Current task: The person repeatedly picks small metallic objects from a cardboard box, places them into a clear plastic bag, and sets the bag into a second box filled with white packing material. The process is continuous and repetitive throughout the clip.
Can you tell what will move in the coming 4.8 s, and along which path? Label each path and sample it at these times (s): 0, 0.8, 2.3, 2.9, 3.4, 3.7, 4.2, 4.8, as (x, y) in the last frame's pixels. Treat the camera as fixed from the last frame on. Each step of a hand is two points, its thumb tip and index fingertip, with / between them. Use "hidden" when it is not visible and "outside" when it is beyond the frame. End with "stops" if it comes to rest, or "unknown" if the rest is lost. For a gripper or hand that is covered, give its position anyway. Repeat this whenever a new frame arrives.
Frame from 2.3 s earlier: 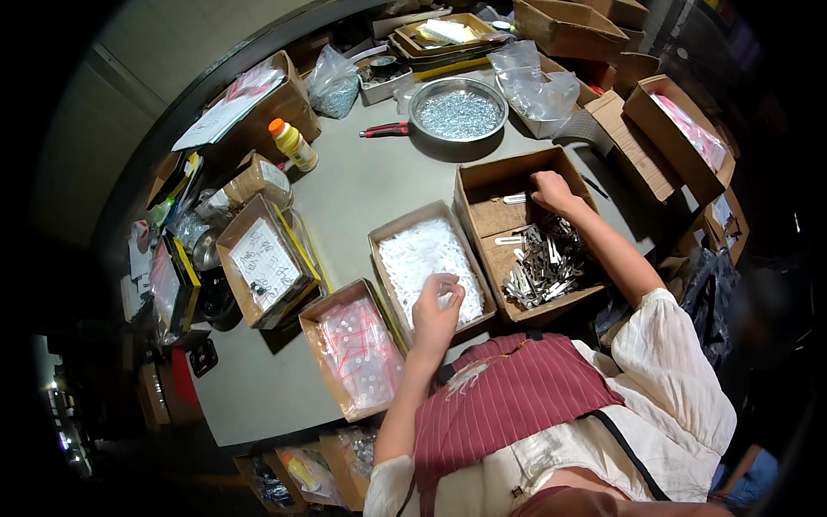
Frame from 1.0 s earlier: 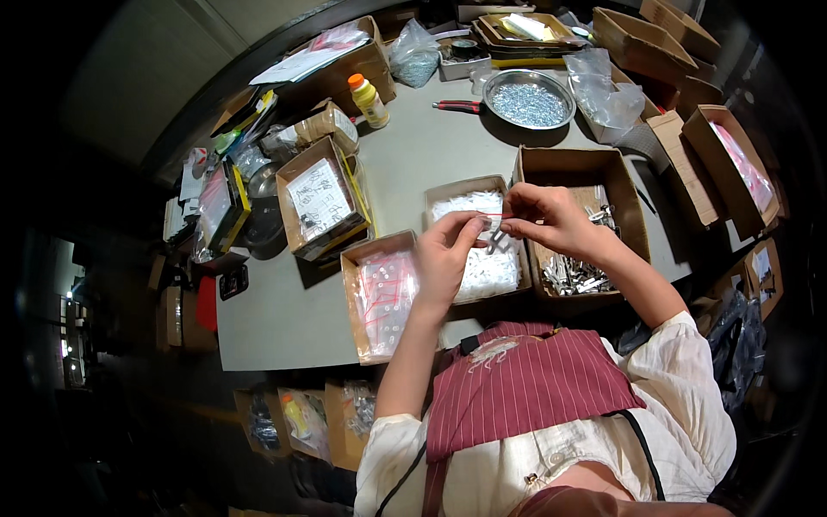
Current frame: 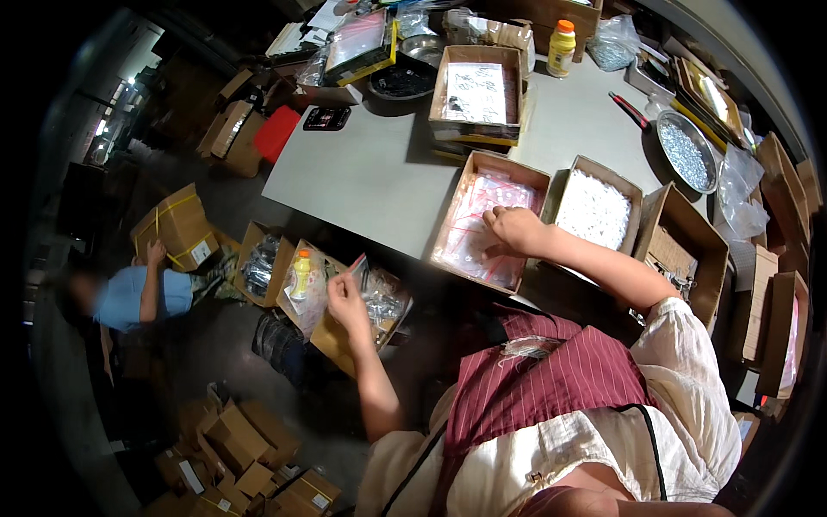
small clear zip bag: hidden (517, 204) (570, 237) (577, 237) (577, 240) (577, 241) (582, 243) (607, 254)
left hand: (351, 279)/(351, 277) (504, 203)/(506, 196) (583, 239)/(572, 230) (580, 235)/(580, 225) (581, 242)/(584, 230) (584, 250)/(584, 221) (586, 253)/(590, 223) (594, 263)/(611, 245)
right hand: (490, 243)/(495, 221) (558, 200)/(525, 185) (610, 232)/(609, 220) (610, 256)/(595, 232) (608, 262)/(598, 239) (613, 264)/(602, 244) (612, 262)/(597, 240) (621, 274)/(617, 263)

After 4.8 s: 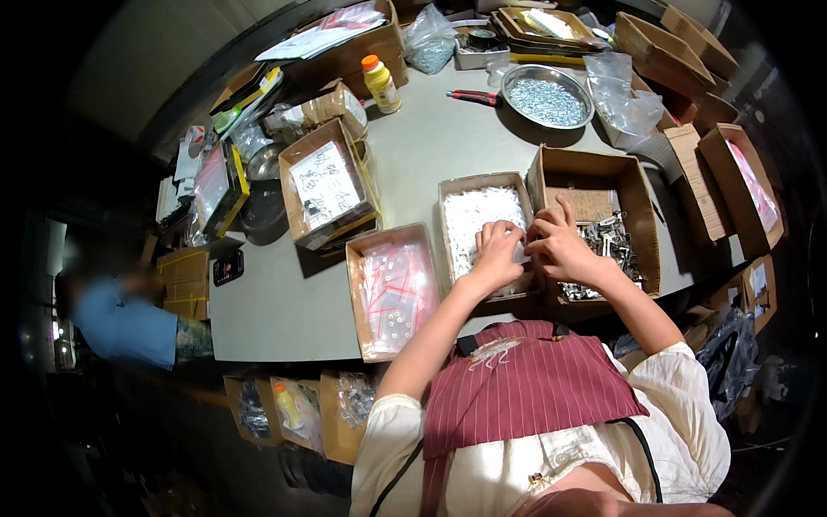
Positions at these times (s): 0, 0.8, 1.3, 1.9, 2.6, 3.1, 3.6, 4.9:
small clear zip bag: (519, 252) (438, 266) (488, 267) (494, 272) (474, 265) (495, 261) (514, 259) (426, 273)
flat metal pieces: hidden hidden hidden hidden (556, 219) (555, 225) (517, 253) (432, 279)
left hand: (514, 265)/(520, 239) (456, 262)/(441, 256) (501, 270)/(492, 259) (511, 271)/(507, 266) (488, 264)/(488, 260) (512, 262)/(507, 253) (526, 261)/(516, 248) (409, 257)/(412, 256)
right hand: (542, 262)/(532, 255) (502, 262)/(500, 259) (526, 242)/(507, 220) (574, 238)/(576, 231) (566, 210)/(565, 200) (566, 217)/(572, 209) (523, 251)/(524, 227) (426, 260)/(432, 244)

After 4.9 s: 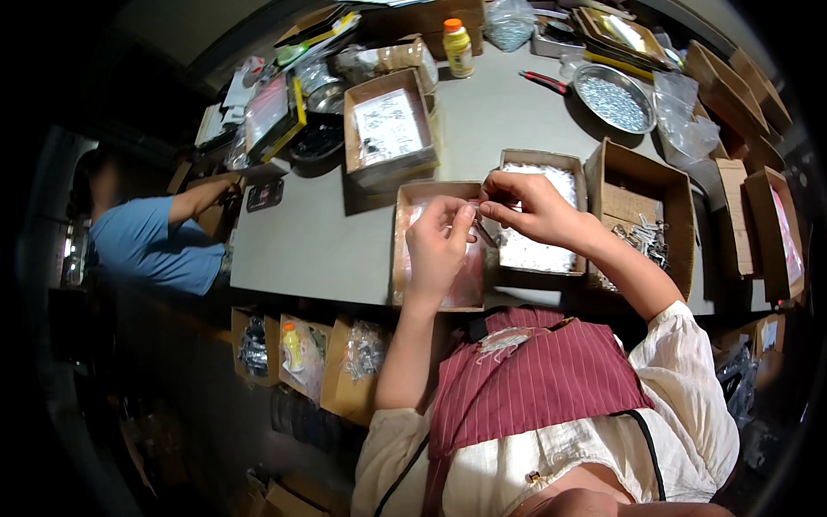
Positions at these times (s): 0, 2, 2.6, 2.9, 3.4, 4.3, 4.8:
small clear zip bag: hidden (465, 255) (463, 251) (461, 258) (490, 246) (556, 233) (540, 231)
left hand: (466, 207)/(468, 208) (456, 239)/(452, 239) (467, 253)/(452, 228) (472, 258)/(463, 248) (507, 248)/(501, 237) (560, 233)/(560, 215) (555, 231)/(544, 224)
right hand: (483, 213)/(490, 200) (482, 266)/(468, 241) (514, 286)/(474, 266) (523, 230)/(517, 201) (546, 212)/(542, 206) (584, 257)/(559, 231) (642, 213)/(645, 210)

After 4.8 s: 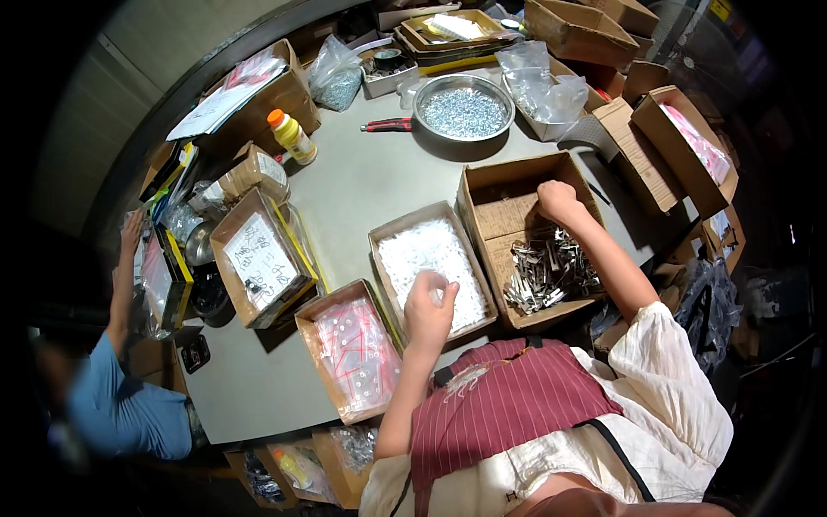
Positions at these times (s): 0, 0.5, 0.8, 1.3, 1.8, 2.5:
small clear zip bag: (438, 293) (435, 295) (428, 303) (444, 294) (458, 293) (403, 309)
flat metal pieces: hidden (510, 212) (517, 205) (494, 236) (458, 286) (411, 314)
left hand: (452, 286)/(439, 285) (451, 289)/(439, 288) (446, 293)/(434, 291) (458, 289)/(446, 279) (471, 288)/(458, 279) (386, 308)/(388, 294)
right hand: (536, 207)/(538, 201) (523, 219)/(529, 208) (526, 209)/(526, 197) (542, 188)/(543, 183) (464, 282)/(465, 264) (413, 298)/(411, 282)

